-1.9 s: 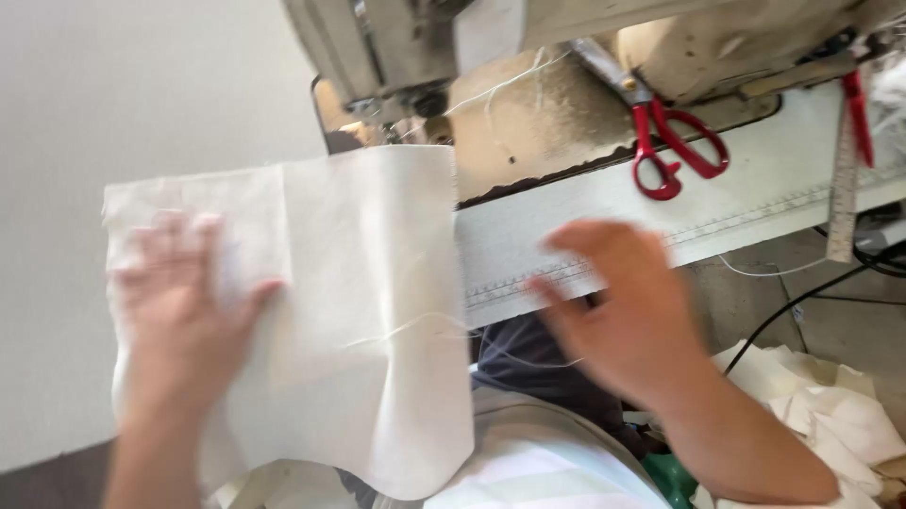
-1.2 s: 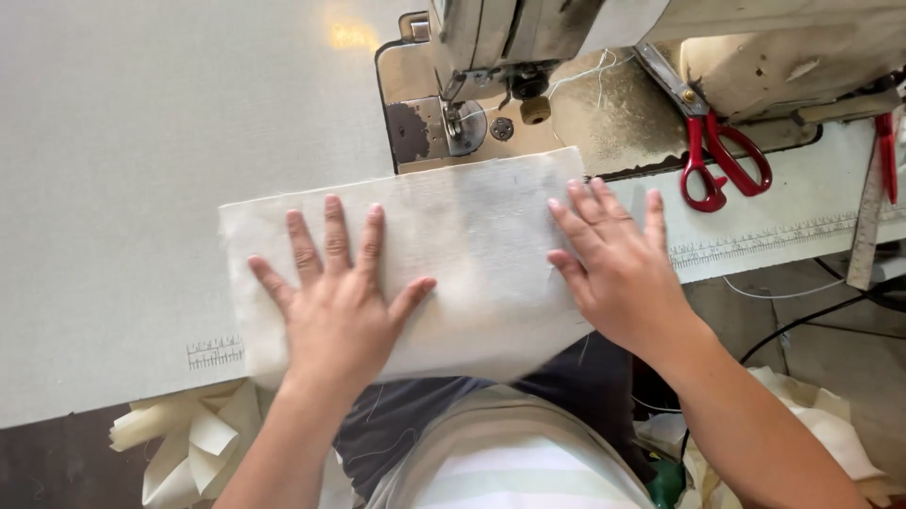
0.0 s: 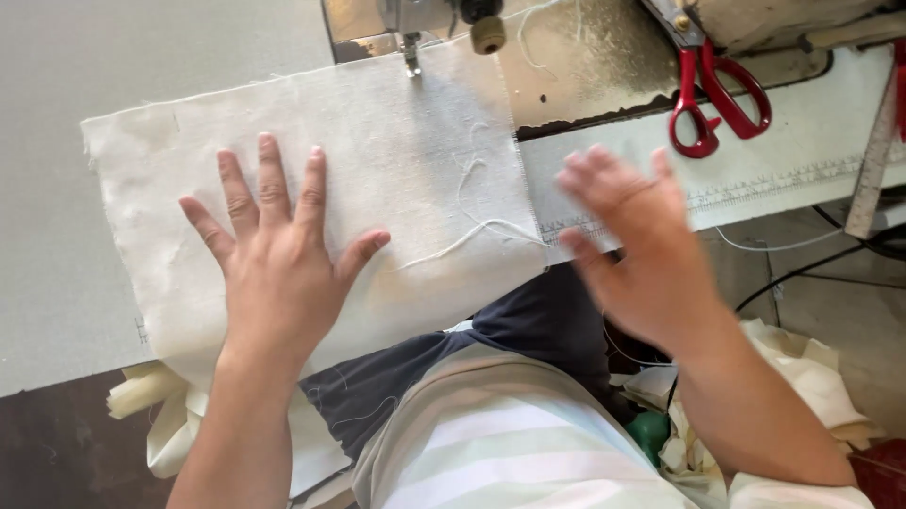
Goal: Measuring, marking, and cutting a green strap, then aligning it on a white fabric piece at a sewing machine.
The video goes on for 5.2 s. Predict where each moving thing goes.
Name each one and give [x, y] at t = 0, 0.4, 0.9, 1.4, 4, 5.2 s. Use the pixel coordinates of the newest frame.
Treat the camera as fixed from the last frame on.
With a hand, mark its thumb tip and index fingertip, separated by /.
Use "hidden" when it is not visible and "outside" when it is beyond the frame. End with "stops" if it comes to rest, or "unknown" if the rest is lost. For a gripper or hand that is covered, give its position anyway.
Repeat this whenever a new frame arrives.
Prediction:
white fabric piece: [323, 219] [323, 204] [337, 203] [334, 225] stops
left hand: [389, 238]/[316, 147] [466, 217]/[468, 234] [640, 351]/[646, 314] [243, 222]/[161, 165] [263, 335]/[260, 342] unknown
right hand: [561, 232]/[556, 182] [748, 192]/[747, 164] [799, 177]/[806, 145] [472, 158]/[457, 88] [577, 134]/[593, 161] [435, 336]/[421, 277]

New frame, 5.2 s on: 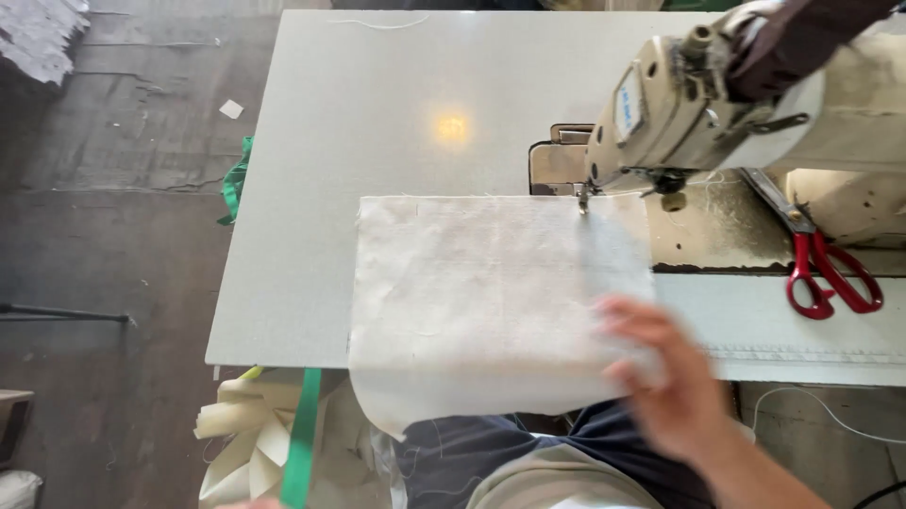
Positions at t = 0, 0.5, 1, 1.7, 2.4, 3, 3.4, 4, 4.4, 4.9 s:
green strap: hidden hidden [484, 488] [619, 392] [617, 392] [652, 368] [647, 376] [644, 392] [631, 428] [625, 423]
loose green thread: hidden hidden hidden hidden [543, 302] hidden hidden hidden [314, 330] [314, 330]
right hand: [606, 377]/[600, 333] outside/[441, 479] [634, 494]/[647, 476] [611, 380]/[597, 384] [606, 365]/[587, 338] [645, 327]/[633, 324] [643, 325]/[631, 335] [656, 319]/[659, 343] [615, 368]/[594, 362] [609, 385]/[590, 354]

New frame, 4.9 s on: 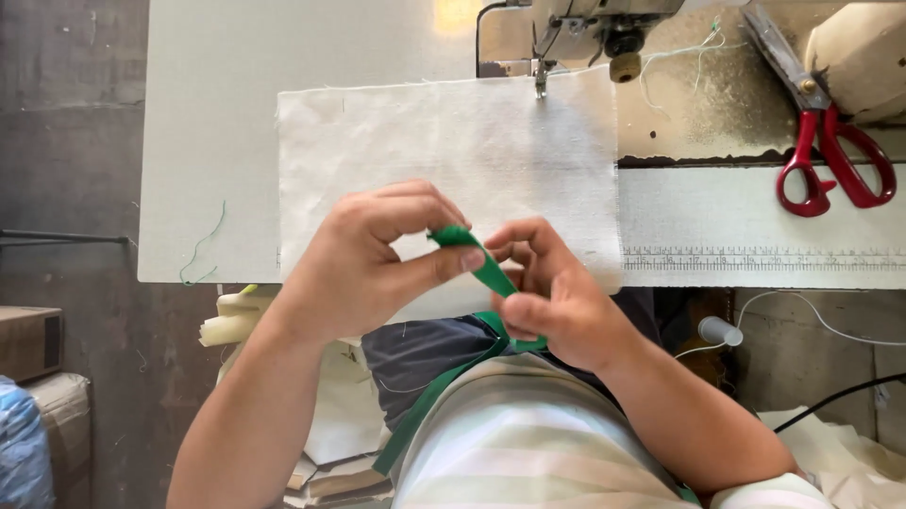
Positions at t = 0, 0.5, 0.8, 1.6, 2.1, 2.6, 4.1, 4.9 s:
white fabric piece: [450, 191] [450, 191] [450, 191] [450, 191] [450, 191] [450, 191] [433, 188] [427, 188]
green strap: [517, 332] [521, 314] [532, 321] [584, 321] [600, 335] [600, 363] [522, 234] [524, 235]
red-handled scissors: [813, 105] [821, 104] [823, 113] [713, 357] [735, 383] [832, 268] [796, 103] [796, 103]
left hand: [483, 253]/[470, 253] [543, 232]/[550, 235] [579, 242]/[579, 256] [677, 255]/[663, 276] [726, 277]/[705, 301] [654, 379]/[663, 365] [522, 93]/[523, 89] [527, 145]/[524, 117]
right hand: [508, 293]/[497, 261] [785, 178]/[818, 148] [821, 185]/[843, 164] [683, 438]/[700, 423] [678, 452]/[717, 447] [773, 326]/[828, 361] [526, 210]/[526, 185] [670, 123]/[669, 130]

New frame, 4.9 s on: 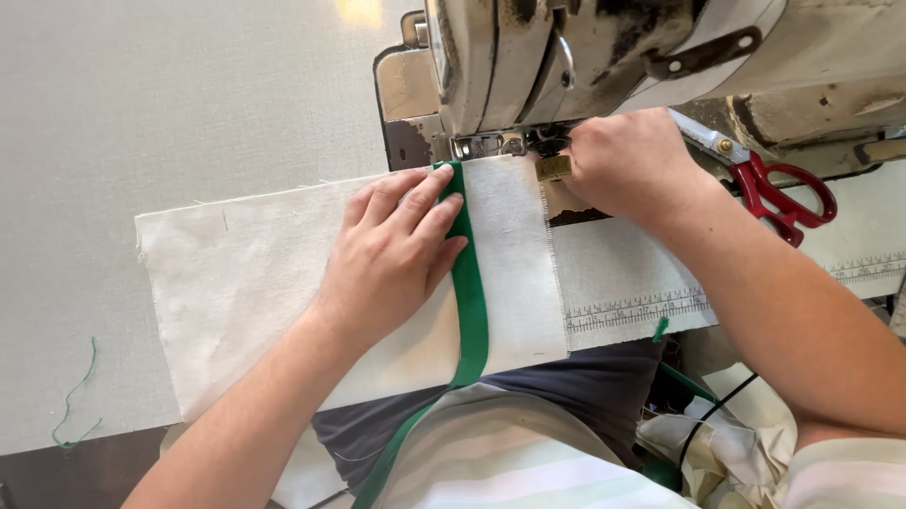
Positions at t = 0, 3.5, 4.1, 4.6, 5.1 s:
left hand: [461, 230]/[453, 200] [475, 249]/[451, 171] [479, 247]/[446, 178] [465, 303]/[403, 193] [80, 489]/outside

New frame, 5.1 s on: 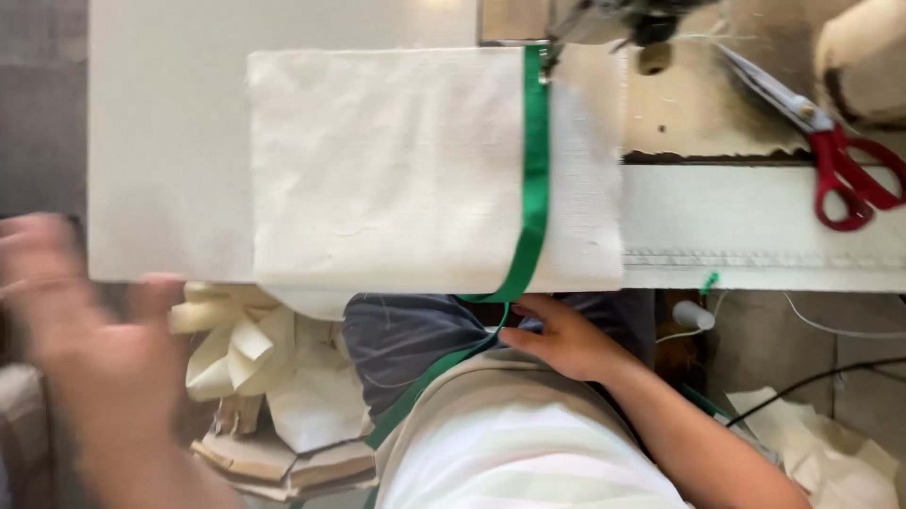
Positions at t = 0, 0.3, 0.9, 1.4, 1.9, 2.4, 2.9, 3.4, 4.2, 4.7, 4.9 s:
white fabric piece: [436, 173] [436, 173] [426, 176] [429, 177] [420, 133] [432, 116] [458, 146] stops
green strap: [521, 269] [524, 292] [533, 290] [537, 272] [538, 242] [536, 238] [535, 243] [535, 253] [529, 230] [522, 232] [524, 236]
red-handled scissors: [817, 124] [817, 124] [817, 124] [817, 124] [817, 124] [817, 124] [817, 124] [817, 124] [815, 123] [794, 267] [658, 388]
left hand: [172, 283]/[42, 222] [523, 217]/[532, 159] [547, 229]/[525, 160] [549, 231]/[532, 144] [548, 183]/[531, 103] [538, 223]/[535, 139] [551, 271]/[551, 183] [549, 288]/[543, 199] [515, 271]/[521, 247] [502, 273]/[504, 277] [500, 274]/[497, 279]
right hand: [504, 332]/[494, 303] [524, 332]/[509, 331] [536, 339]/[527, 325] [559, 287]/[554, 246] [549, 253]/[552, 204] [612, 250]/[609, 235] [561, 272]/[569, 274] [574, 267]/[575, 273] [827, 184]/[852, 143] [818, 310]/[806, 334] [732, 446]/[697, 447]

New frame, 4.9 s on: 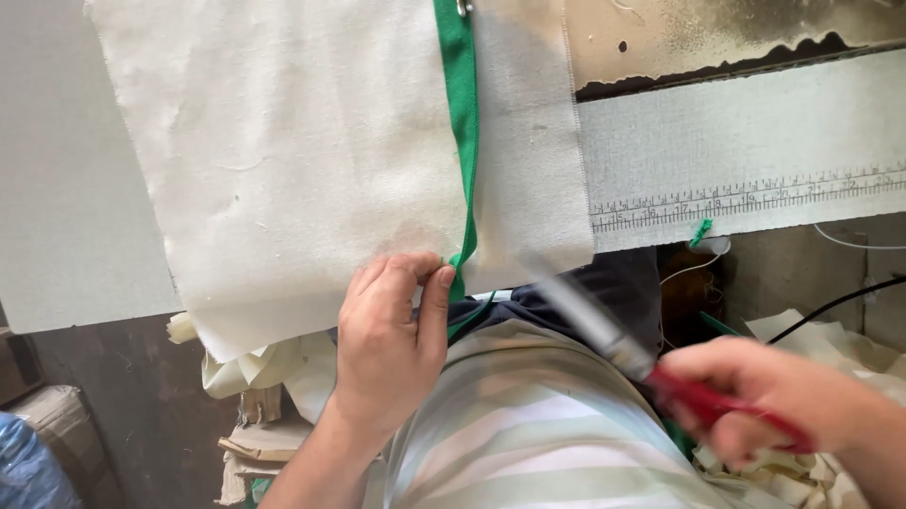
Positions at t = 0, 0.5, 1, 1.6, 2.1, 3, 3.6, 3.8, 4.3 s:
white fabric piece: [354, 134] [354, 134] [354, 134] [354, 134] [354, 134] [295, 113] [280, 22] [290, 57] [286, 61]
green strap: [469, 219] [472, 218] [478, 223] [479, 215] [479, 215] [483, 181] [475, 135] [475, 147] [484, 165]
red-handled scissors: [646, 372] [575, 364] [652, 333] [835, 103] [840, 45] [851, 24] stops
left hand: [441, 274]/[440, 278] [443, 277]/[445, 279] [493, 346]/[487, 347] [460, 253]/[457, 266] [168, 298]/[133, 275] [496, 213]/[469, 97] [486, 137]/[454, 16] [485, 175]/[460, 67] [487, 191]/[465, 69]
right hand: [734, 433]/[700, 421] [648, 425]/[623, 419] [740, 402]/[698, 399] [783, 191]/[852, 177] [828, 127]/[871, 68] [515, 261]/[504, 216] [504, 201]/[501, 153] [521, 311]/[520, 310] [509, 310]/[497, 309]

